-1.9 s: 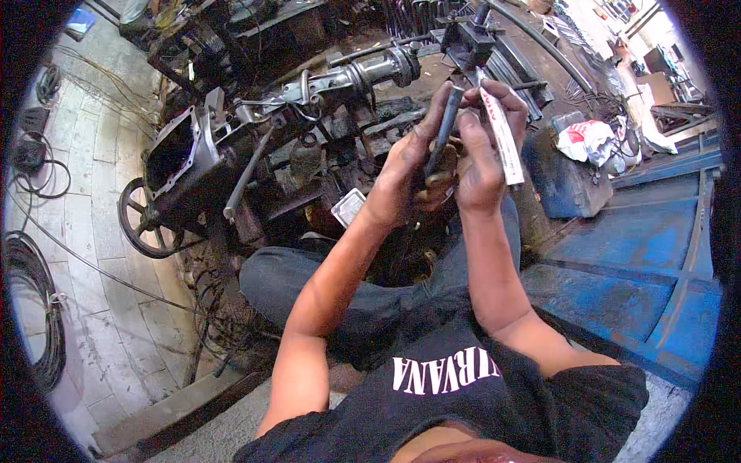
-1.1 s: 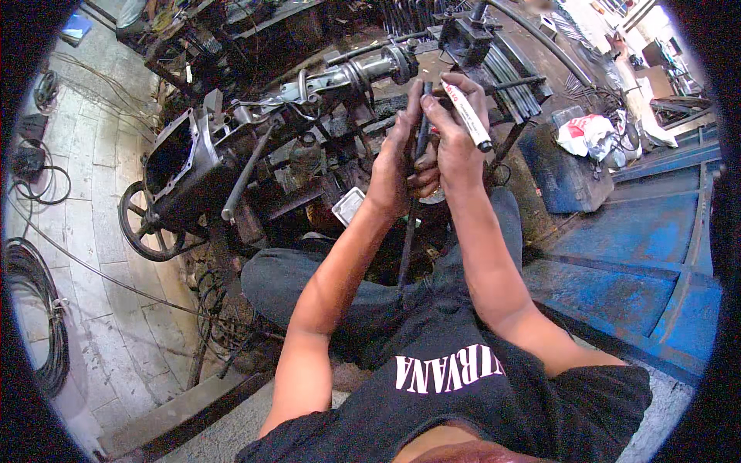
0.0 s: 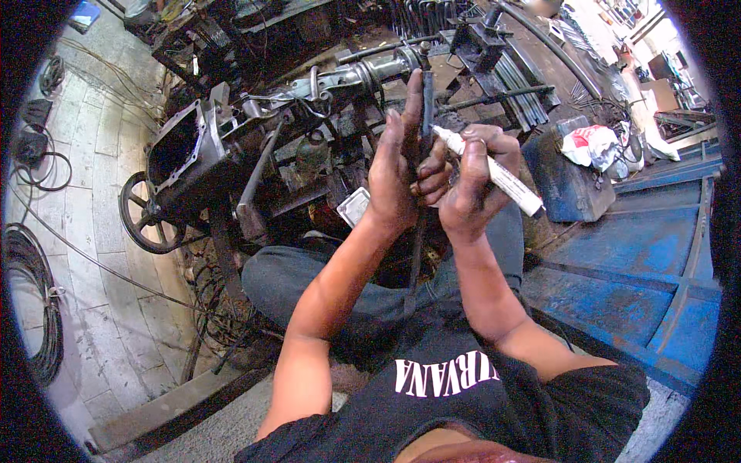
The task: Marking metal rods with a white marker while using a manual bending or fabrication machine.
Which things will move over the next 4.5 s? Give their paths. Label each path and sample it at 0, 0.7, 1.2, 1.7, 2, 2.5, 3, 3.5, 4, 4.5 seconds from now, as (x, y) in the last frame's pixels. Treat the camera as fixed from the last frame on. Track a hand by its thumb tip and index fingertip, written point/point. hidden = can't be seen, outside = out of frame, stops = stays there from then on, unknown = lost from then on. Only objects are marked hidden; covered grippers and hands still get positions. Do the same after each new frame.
dark metal rod: (421, 185) (427, 189) (429, 191) (430, 190) (432, 191) (432, 192) (432, 191) (437, 179) stops
white marker pen: (491, 171) (493, 167) (500, 165) (509, 159) (512, 156) (514, 161) (510, 156) (516, 169) stops
left hand: (387, 107)/(421, 80) (398, 108)/(427, 78) (398, 107)/(426, 78) (388, 107)/(426, 73) (385, 105)/(427, 76) (380, 107)/(424, 76) (401, 109)/(429, 71) (446, 139)/(416, 89) (445, 139)/(428, 93) (454, 139)/(425, 95)
right hand: (477, 143)/(477, 139) (475, 142)/(473, 141) (487, 141)/(483, 135) (498, 134)/(492, 131) (499, 134)/(493, 131) (501, 138)/(495, 134) (498, 133)/(492, 133) (498, 143)/(498, 136) stops

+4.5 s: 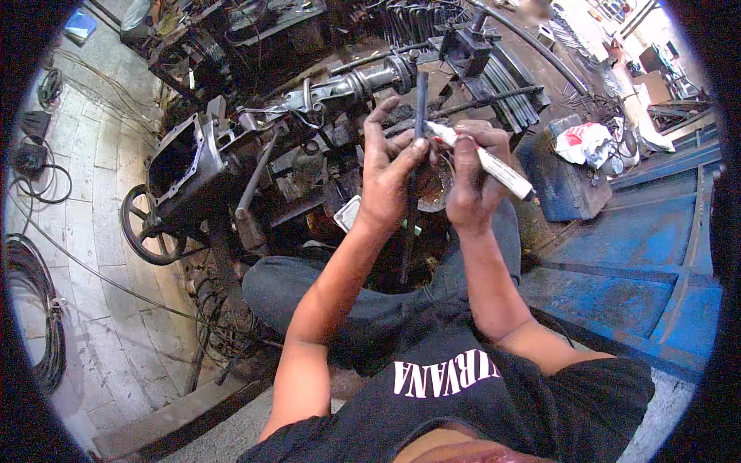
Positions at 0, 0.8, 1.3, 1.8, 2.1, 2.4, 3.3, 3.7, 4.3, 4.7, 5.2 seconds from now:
dark metal rod: (413, 183) (414, 183) (415, 184) (413, 183) (413, 181) (412, 181) (414, 180) (413, 179) (374, 137) (399, 136) (554, 166)
white marker pen: (482, 160) (491, 154) (485, 160) (480, 160) (482, 158) (485, 154) (473, 154) (481, 151) (464, 183) (535, 159) (645, 122)
left hand: (424, 141)/(398, 103) (426, 139)/(397, 106) (430, 142)/(402, 110) (433, 143)/(401, 117) (433, 143)/(399, 120) (433, 143)/(397, 119) (431, 145)/(394, 121) (434, 144)/(397, 119) (360, 115)/(341, 100) (392, 131)/(353, 79) (421, 162)/(434, 129)
right hand: (462, 138)/(466, 133) (473, 133)/(471, 129) (465, 142)/(467, 136) (459, 141)/(462, 134) (465, 138)/(464, 131) (463, 136)/(463, 130) (455, 135)/(458, 129) (461, 131)/(463, 127) (439, 183)/(445, 154) (511, 153)/(521, 133) (620, 109)/(630, 90)

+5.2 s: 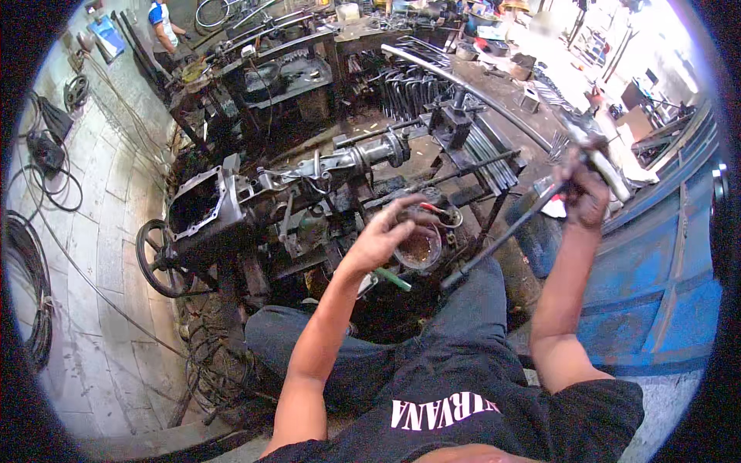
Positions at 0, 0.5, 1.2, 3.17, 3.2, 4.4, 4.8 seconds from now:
dark metal rod: (523, 218) (398, 199) (370, 256) (360, 267) (360, 267) (338, 256) (336, 256)
white marker pen: (600, 162) (445, 179) (407, 201) (425, 219) (424, 219) (394, 198) (380, 196)
left hand: (413, 226)/(423, 197) (387, 200)/(372, 151) (337, 163)/(329, 137) (362, 226)/(330, 156) (362, 228)/(331, 156) (337, 235)/(320, 151) (331, 226)/(311, 155)
right hand: (576, 158)/(585, 139) (398, 189)/(419, 151) (378, 188)/(384, 159) (426, 199)/(397, 181) (419, 199)/(393, 182) (372, 185)/(390, 138) (348, 180)/(367, 132)

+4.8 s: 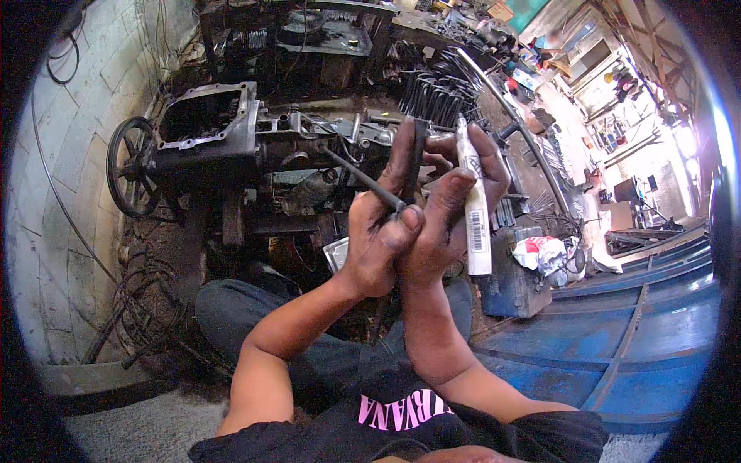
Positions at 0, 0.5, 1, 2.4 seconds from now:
white marker pen: (474, 200) (460, 233) (462, 221) (463, 220)
left hand: (423, 211)/(397, 120) (381, 188)/(384, 130) (337, 179)/(403, 122) (388, 187)/(365, 124)
right hand: (467, 173)/(474, 131) (469, 225)/(450, 174) (476, 205)/(436, 180) (467, 202)/(438, 183)

